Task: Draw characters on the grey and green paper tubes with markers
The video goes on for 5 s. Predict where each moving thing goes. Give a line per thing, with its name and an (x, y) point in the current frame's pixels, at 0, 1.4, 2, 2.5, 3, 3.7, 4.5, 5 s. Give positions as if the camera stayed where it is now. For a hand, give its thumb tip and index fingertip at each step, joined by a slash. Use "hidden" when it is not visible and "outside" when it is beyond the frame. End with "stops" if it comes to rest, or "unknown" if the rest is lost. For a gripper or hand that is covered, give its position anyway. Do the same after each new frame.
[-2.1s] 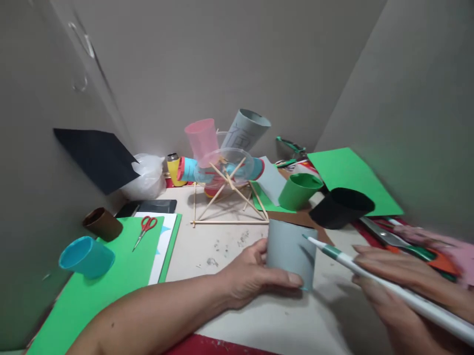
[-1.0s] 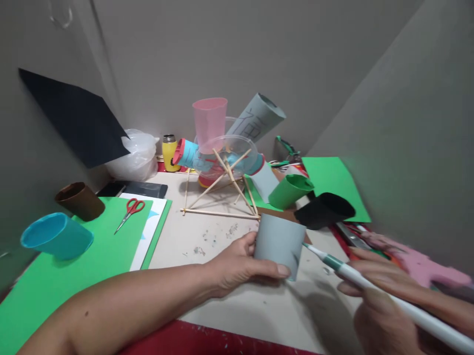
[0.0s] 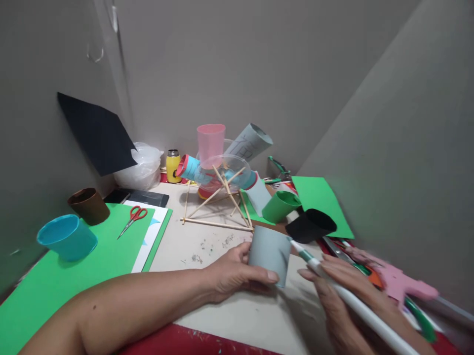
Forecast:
plain grey paper tube: (269, 256) (270, 259) (271, 253) (274, 249) (277, 252) (278, 258) (272, 253) (273, 254)
white marker with green tip: (352, 301) (330, 291) (352, 318) (356, 310) (362, 321) (371, 324) (363, 307) (360, 308)
left hand: (283, 284)/(272, 250) (282, 293)/(273, 253) (281, 278)/(276, 252) (280, 270)/(280, 255) (284, 273)/(281, 257) (285, 282)/(277, 254) (285, 278)/(276, 248) (285, 279)/(278, 249)
right hand: (314, 280)/(309, 267) (303, 283)/(297, 268) (314, 286)/(314, 280) (320, 283)/(323, 276) (323, 292)/(329, 284) (315, 285)/(315, 276) (320, 276)/(325, 266) (324, 277)/(328, 273)

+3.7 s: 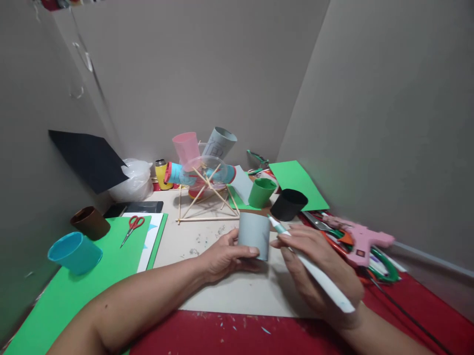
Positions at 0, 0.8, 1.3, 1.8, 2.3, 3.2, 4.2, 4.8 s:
plain grey paper tube: (254, 237) (250, 234) (250, 234) (251, 234) (246, 232) (253, 223) (260, 227) (252, 235)
white marker with green tip: (311, 266) (305, 255) (301, 256) (304, 259) (295, 253) (295, 269) (318, 281) (334, 255)
left hand: (258, 254)/(256, 234) (257, 251)/(256, 230) (258, 252)/(256, 230) (257, 249)/(255, 231) (255, 247)/(255, 234) (257, 250)/(242, 245) (266, 254)/(257, 237) (260, 252)/(258, 230)
right hand: (278, 249)/(271, 241) (280, 242)/(275, 231) (281, 241)/(276, 235) (283, 245)/(275, 237) (280, 248)/(272, 238) (276, 265)/(270, 246) (289, 271)/(272, 247) (300, 244)/(296, 224)

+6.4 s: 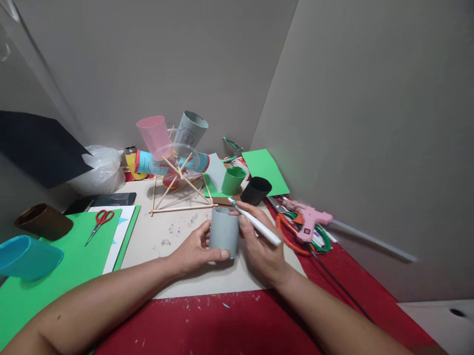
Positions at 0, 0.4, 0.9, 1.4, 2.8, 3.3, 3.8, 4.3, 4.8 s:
plain grey paper tube: (224, 233) (224, 233) (223, 234) (223, 234) (221, 230) (221, 228) (219, 226) (218, 223) (216, 222)
white marker with green tip: (255, 221) (252, 222) (250, 223) (250, 222) (262, 225) (278, 248) (253, 246) (259, 242) (262, 242)
left hand: (233, 256)/(229, 220) (233, 254)/(228, 220) (234, 257)/(230, 218) (235, 256)/(229, 219) (232, 249)/(227, 222) (230, 245)/(226, 221) (229, 241)/(224, 223) (228, 237)/(224, 221) (225, 233)/(221, 221)
right hand: (241, 217)/(235, 204) (239, 219)/(234, 203) (237, 221)/(233, 205) (237, 222)/(233, 205) (244, 222)/(247, 202) (268, 250)/(255, 217) (242, 242)/(241, 235) (247, 238)/(244, 233) (246, 234)/(241, 230)

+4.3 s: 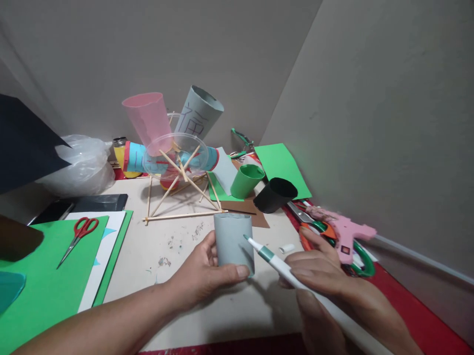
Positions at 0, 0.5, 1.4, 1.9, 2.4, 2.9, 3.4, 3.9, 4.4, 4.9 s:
white marker with green tip: (318, 299) (323, 298) (337, 301) (353, 307) (335, 296) (331, 286) (305, 277) (306, 292) (314, 297) (309, 296)
left hand: (253, 273)/(240, 239) (248, 264)/(234, 238) (250, 267)/(240, 235) (251, 269)/(241, 237) (250, 270)/(242, 239) (252, 277)/(241, 243) stops
right hand: (289, 282)/(289, 278) (285, 273)/(282, 271) (293, 276)/(298, 273) (306, 285)/(308, 284) (282, 270)/(295, 275) (293, 267)/(301, 274) (283, 270)/(283, 275) (276, 276)/(273, 278) (277, 277)/(280, 278) (278, 285)/(276, 277)

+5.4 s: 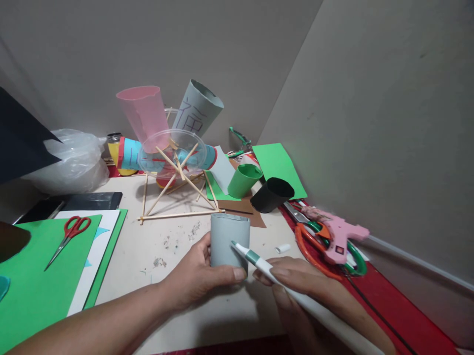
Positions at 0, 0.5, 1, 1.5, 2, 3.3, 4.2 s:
right hand: (275, 285)/(271, 274) (276, 286)/(271, 275) (272, 282)/(268, 279) (272, 285)/(269, 278) (275, 285)/(271, 284) (269, 284)/(268, 283) (269, 286)/(267, 283)

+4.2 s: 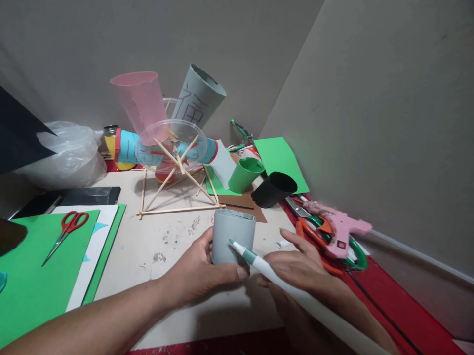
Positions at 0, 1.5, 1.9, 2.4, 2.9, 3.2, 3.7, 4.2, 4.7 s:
white marker with green tip: (304, 299) (301, 298) (301, 299) (299, 297) (297, 296) (298, 296) (293, 288) (309, 291) (321, 295)
left hand: (255, 275)/(239, 238) (254, 275)/(240, 235) (254, 276)/(240, 236) (253, 276)/(239, 237) (254, 277)/(239, 237) (253, 275)/(240, 237) (254, 274)/(238, 237) (247, 261)/(234, 236) (246, 259)/(234, 235)
right hand: (271, 282)/(270, 279) (271, 279)/(264, 271) (267, 279)/(260, 269) (270, 277)/(260, 270) (264, 276)/(258, 269) (262, 277)/(257, 270) (272, 277)/(262, 269) (274, 272)/(267, 267) (274, 271)/(272, 264)

